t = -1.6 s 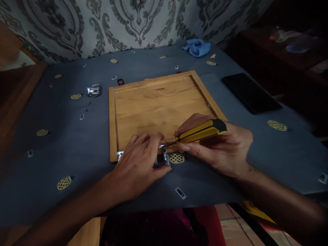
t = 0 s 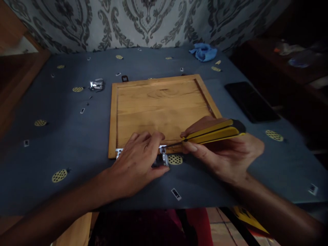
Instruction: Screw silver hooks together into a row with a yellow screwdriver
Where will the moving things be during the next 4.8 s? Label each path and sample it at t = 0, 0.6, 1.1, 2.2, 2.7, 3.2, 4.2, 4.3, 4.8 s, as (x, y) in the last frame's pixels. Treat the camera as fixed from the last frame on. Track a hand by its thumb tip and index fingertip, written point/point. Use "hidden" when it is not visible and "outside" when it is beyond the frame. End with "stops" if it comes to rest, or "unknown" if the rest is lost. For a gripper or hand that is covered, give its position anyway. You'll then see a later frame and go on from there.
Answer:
yellow and black screwdriver: (206, 135) (200, 141) (199, 140) (204, 140) (201, 144) (201, 146) (201, 136) (200, 139) (208, 137)
right hand: (180, 140)/(187, 147) (174, 148)/(181, 149) (168, 149)/(179, 146) (175, 149)/(181, 151) (178, 156)/(173, 151) (169, 154)/(177, 150) (174, 144)/(181, 151) (174, 146)/(180, 151) (180, 144)/(186, 151)

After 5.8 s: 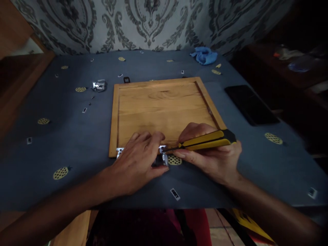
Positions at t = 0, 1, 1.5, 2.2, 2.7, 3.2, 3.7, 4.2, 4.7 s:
yellow and black screwdriver: (202, 142) (209, 139) (204, 139) (203, 140) (198, 140) (205, 141) (204, 138) (202, 140) (202, 148)
right hand: (169, 152)/(182, 151) (193, 140)/(184, 142) (184, 144)/(178, 144) (176, 147)/(178, 144) (177, 150)/(179, 151) (182, 146)/(182, 145) (182, 143)/(184, 148) (182, 145)/(180, 145) (175, 158)/(175, 152)

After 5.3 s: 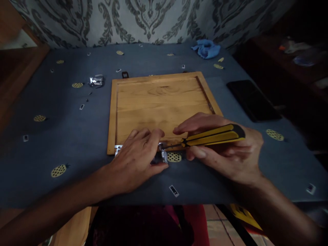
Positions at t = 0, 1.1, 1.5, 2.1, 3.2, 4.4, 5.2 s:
yellow and black screwdriver: (206, 138) (223, 134) (207, 136) (202, 140) (203, 137) (202, 139) (206, 138)
right hand: (183, 149)/(181, 134) (203, 138)/(204, 128) (188, 141)/(190, 139) (183, 148)/(183, 136) (180, 142)/(190, 128) (175, 147)/(182, 139) (186, 141)/(189, 141)

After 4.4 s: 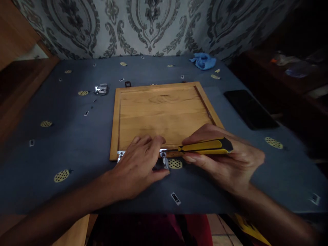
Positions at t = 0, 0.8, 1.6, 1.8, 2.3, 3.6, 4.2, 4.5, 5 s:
yellow and black screwdriver: (201, 147) (204, 145) (199, 149) (199, 152) (223, 144) (198, 153) (199, 148) (198, 151) (191, 146)
right hand: (176, 153)/(182, 146) (186, 148)/(189, 148) (176, 155)/(174, 144) (174, 156)/(177, 147) (193, 145)/(199, 144) (177, 162)/(169, 154) (172, 151)/(176, 152) (172, 157)/(168, 150) (181, 145)/(177, 141)

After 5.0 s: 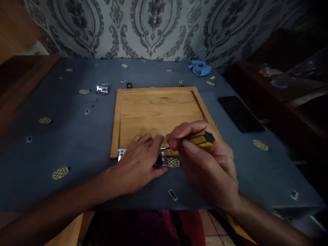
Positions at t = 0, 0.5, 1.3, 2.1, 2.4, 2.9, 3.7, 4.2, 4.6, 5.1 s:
yellow and black screwdriver: (192, 141) (188, 145) (192, 148) (207, 141) (201, 143) (200, 145) (248, 154) (215, 156) (211, 153) (200, 149)
right hand: (183, 141)/(179, 137) (190, 122)/(198, 160) (181, 129)/(198, 163) (216, 114)/(221, 150) (210, 122)/(212, 156) (203, 112)/(193, 125) unknown

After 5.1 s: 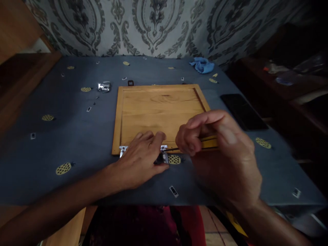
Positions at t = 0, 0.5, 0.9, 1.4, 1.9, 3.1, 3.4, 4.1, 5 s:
yellow and black screwdriver: (201, 144) (211, 144) (210, 144) (197, 143) (194, 141) (209, 141) (206, 141) (199, 144) (204, 141)
right hand: (213, 118)/(190, 130) (237, 102)/(230, 148) (238, 104)/(231, 151) (208, 131)/(188, 155) (210, 106)/(208, 151) (225, 108)/(225, 152) (226, 108)/(222, 152) (223, 111)/(209, 157) (218, 109)/(219, 152)

